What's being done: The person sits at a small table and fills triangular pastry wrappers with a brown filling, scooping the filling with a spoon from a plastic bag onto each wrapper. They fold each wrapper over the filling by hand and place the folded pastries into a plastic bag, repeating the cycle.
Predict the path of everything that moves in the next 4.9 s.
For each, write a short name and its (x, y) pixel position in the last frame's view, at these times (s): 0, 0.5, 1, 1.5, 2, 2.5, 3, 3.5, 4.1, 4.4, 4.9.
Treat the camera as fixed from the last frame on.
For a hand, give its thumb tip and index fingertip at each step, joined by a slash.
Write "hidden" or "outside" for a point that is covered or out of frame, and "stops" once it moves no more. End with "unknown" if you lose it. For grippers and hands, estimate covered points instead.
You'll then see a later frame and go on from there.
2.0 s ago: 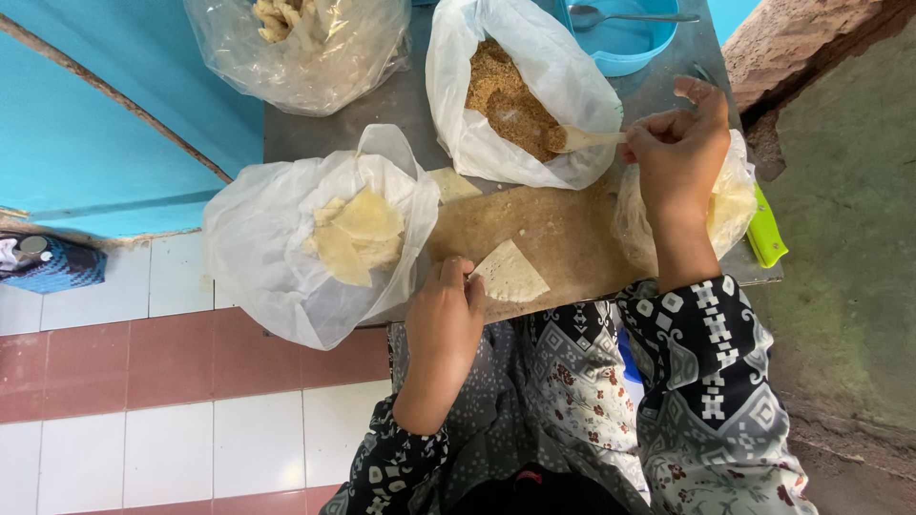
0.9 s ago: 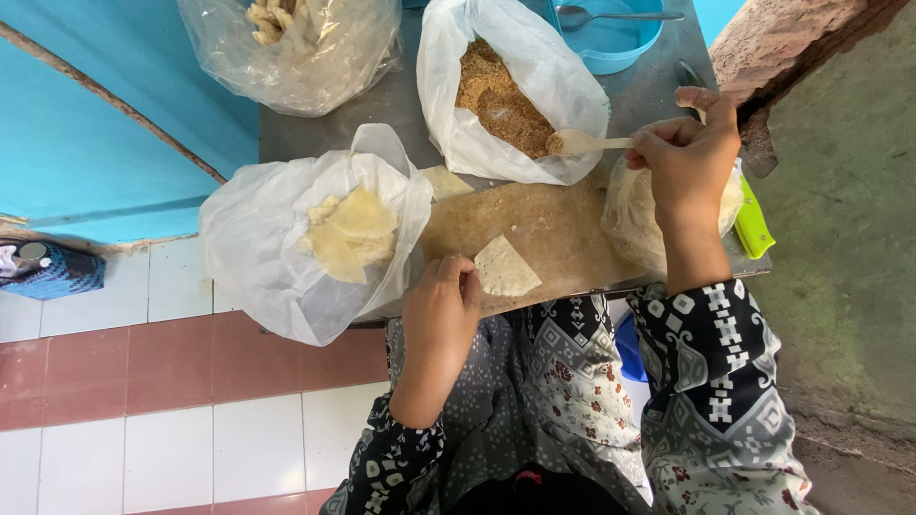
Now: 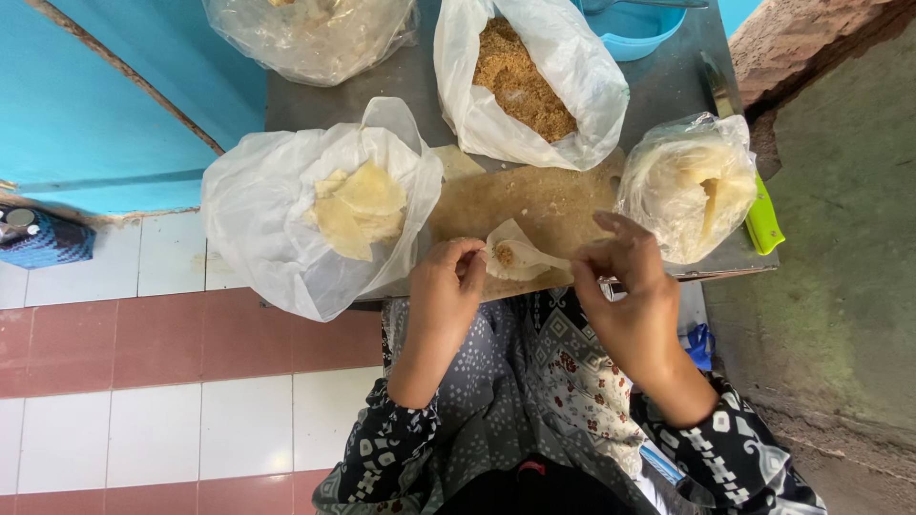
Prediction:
small white plastic spoon: (535, 256) (523, 268) (587, 109) (565, 108) stops
triangular pastry wrapper: (511, 252) (512, 247) (518, 253) (507, 233) (498, 235) (508, 239) (522, 237) (514, 235) (515, 241) (514, 233) (507, 222)
left hand: (482, 255)/(480, 245) (481, 249)/(482, 241) (501, 256)/(507, 241) (486, 224)/(493, 212) (476, 222)/(474, 208) (495, 248)/(493, 233) (516, 225)/(511, 219) (508, 216)/(501, 209) (510, 236)/(505, 222) (493, 233)/(502, 219) (476, 224)/(495, 194)
right hand: (578, 263)/(605, 219) (542, 329)/(523, 306) (600, 169)/(626, 104) (526, 212)/(548, 147) (490, 219)/(492, 159) (516, 236)/(544, 185) (531, 228)/(564, 172) (521, 224)/(542, 170) (524, 240)/(541, 196) (536, 235)/(535, 194) (511, 219)/(520, 171)

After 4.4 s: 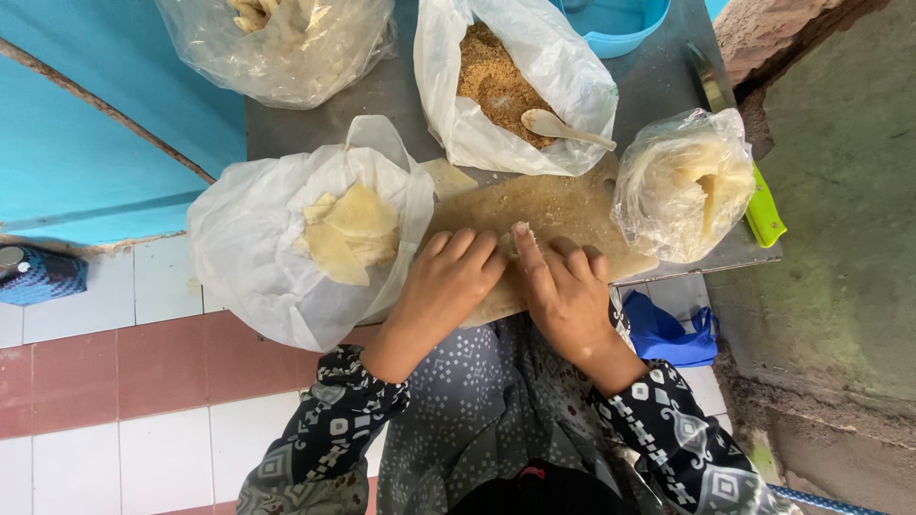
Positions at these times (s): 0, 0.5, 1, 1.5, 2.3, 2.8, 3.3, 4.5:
triangular pastry wrapper: (508, 248) (487, 232) (492, 231) (395, 215) hidden hidden hidden hidden
triangular pastry wrapper: hidden hidden hidden hidden (334, 206) (392, 241) (505, 264) (490, 260)
left hand: (483, 268)/(491, 253) (464, 260)/(482, 229) (441, 241)/(445, 205) (291, 263)/(279, 241) (316, 238)/(302, 221) (394, 230)/(410, 223) (493, 257)/(493, 227) (463, 255)/(455, 243)
right hand: (529, 267)/(523, 229) (501, 252)/(505, 206) (504, 244)/(508, 190) (410, 210)/(389, 151) (344, 188)/(321, 114) (416, 262)/(389, 219) (561, 255)/(574, 208) (666, 250)/(662, 214)

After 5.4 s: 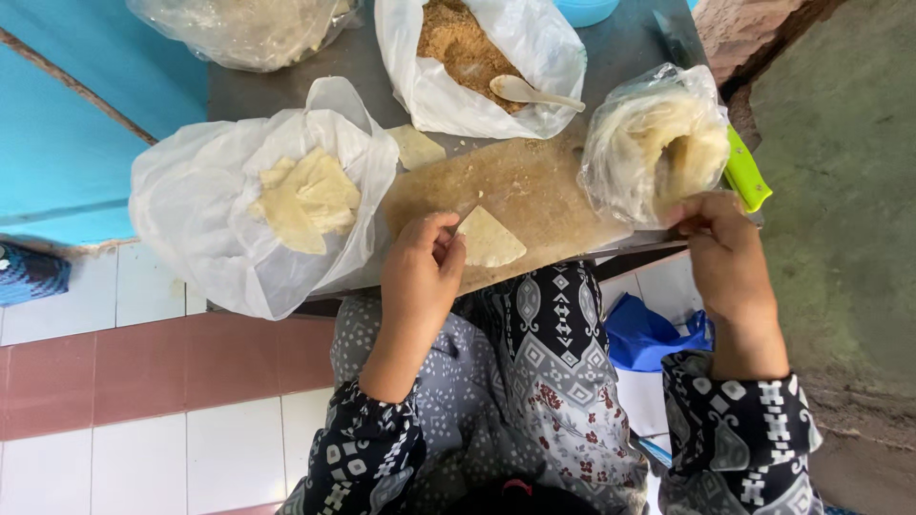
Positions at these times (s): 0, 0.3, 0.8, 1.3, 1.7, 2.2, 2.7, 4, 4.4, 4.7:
small white plastic spoon: (532, 94) (532, 94) (532, 94) (532, 94) (532, 94) (532, 94) (532, 94) (536, 63) (530, 221) (513, 226)
right hand: (695, 239)/(674, 212) (698, 221)/(665, 193) (668, 210)/(643, 203) (525, 231)/(477, 196) (526, 200)/(505, 177) (680, 263)/(666, 203) (587, 117)/(585, 74) (595, 48)/outside (591, 207)/(604, 154) (573, 227)/(590, 173)

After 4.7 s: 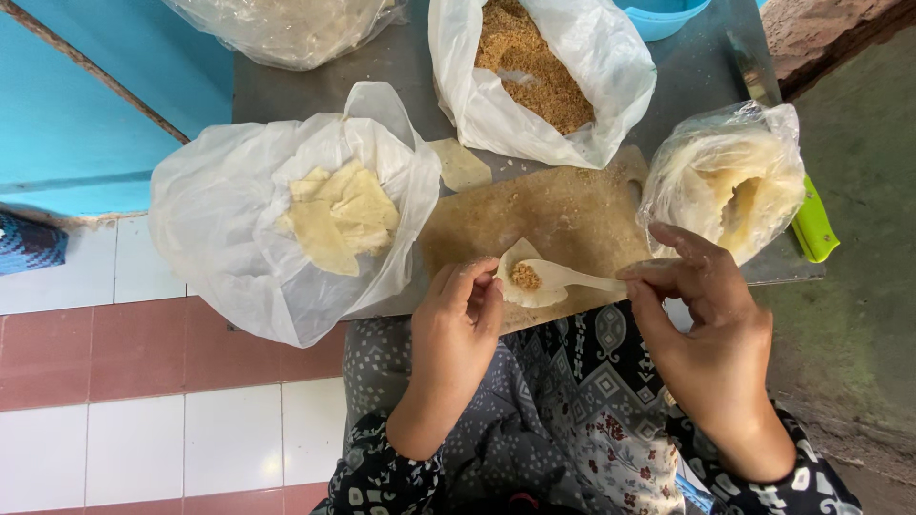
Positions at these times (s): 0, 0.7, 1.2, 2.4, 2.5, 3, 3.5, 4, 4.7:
small white plastic spoon: (567, 276) (577, 272) (551, 78) stops
left hand: (496, 285)/(491, 264) (501, 284)/(497, 259) (514, 286)/(510, 258) (507, 295)/(513, 277) (506, 297)/(509, 281) (515, 292)/(512, 281) (504, 289)/(498, 278) (507, 287)/(494, 277) (496, 293)/(500, 273)
right hand: (636, 286)/(662, 230) (650, 274)/(673, 224) (651, 70)/outside (536, 293)/(537, 229) (542, 306)/(538, 252) (538, 283)/(590, 221) (532, 294)/(542, 258) (532, 289)/(565, 249) (531, 286)/(539, 260)

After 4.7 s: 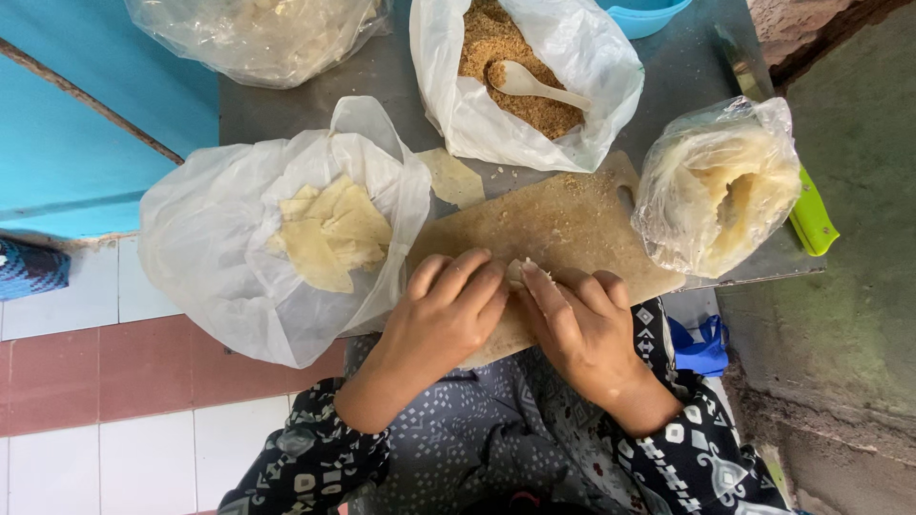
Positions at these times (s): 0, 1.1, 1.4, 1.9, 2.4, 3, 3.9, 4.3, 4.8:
triangular pastry wrapper: (515, 275) (530, 245) (521, 251) (526, 251) (521, 255) (542, 233) hidden hidden hidden
triangular pastry wrapper: hidden hidden hidden hidden hidden hidden hidden (322, 208) (496, 229)
left hand: (491, 301)/(494, 281) (309, 311)/(300, 276) (349, 297)/(330, 271) (378, 293)/(362, 269) (385, 285)/(372, 264) (377, 282)/(355, 262) (177, 190)/(191, 173) (221, 212)/(199, 187) (478, 243)/(475, 230)
right hand: (526, 292)/(531, 268) (528, 260)/(565, 185) (529, 257)/(582, 171) (542, 266)/(583, 169) (528, 259)/(568, 166) (546, 236)/(603, 139) (231, 134)/(127, 23) (347, 195)/(331, 85) (526, 232)/(521, 124)

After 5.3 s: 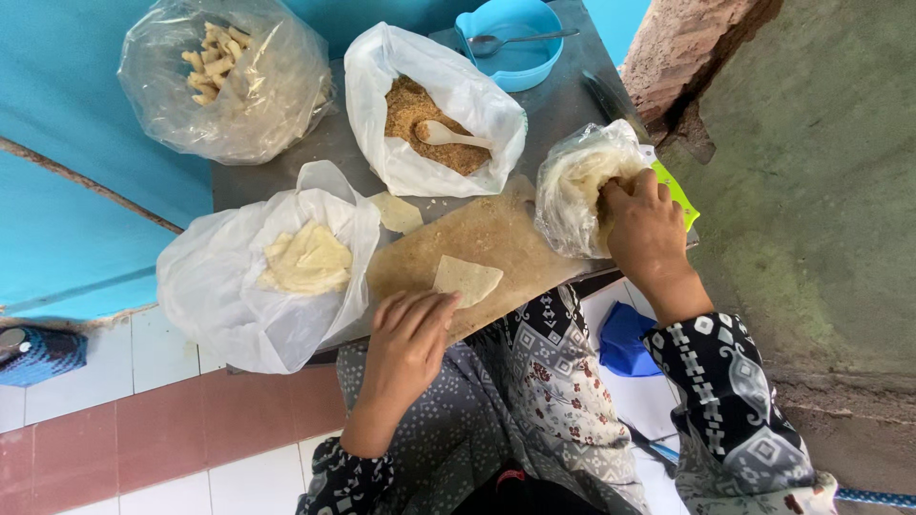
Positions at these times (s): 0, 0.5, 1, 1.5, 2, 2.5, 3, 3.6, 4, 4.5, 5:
small white plastic spoon: (451, 137) (451, 137) (451, 137) (451, 137) (447, 129) (458, 131) (496, 165) (481, 276) (484, 260) (494, 180) (456, 149)
left hand: (442, 319)/(447, 293) (447, 291)/(435, 288) (450, 287)/(436, 278) (450, 289)/(437, 294) (449, 291)/(438, 292) (448, 290)/(440, 289) (451, 294)/(443, 289) (448, 290)/(442, 286) (448, 288)/(443, 281) (456, 292)/(458, 279) (458, 292)/(451, 284)
right hand: (625, 214)/(606, 188) (605, 249)/(569, 230) (508, 262)/(465, 232) (505, 180)/(480, 153) (479, 130)/(477, 126) (491, 111)/(482, 114) (549, 149)/(538, 148) (531, 314)/(507, 289) (535, 288)/(509, 271) (523, 209)/(507, 163) (517, 203)/(500, 159)

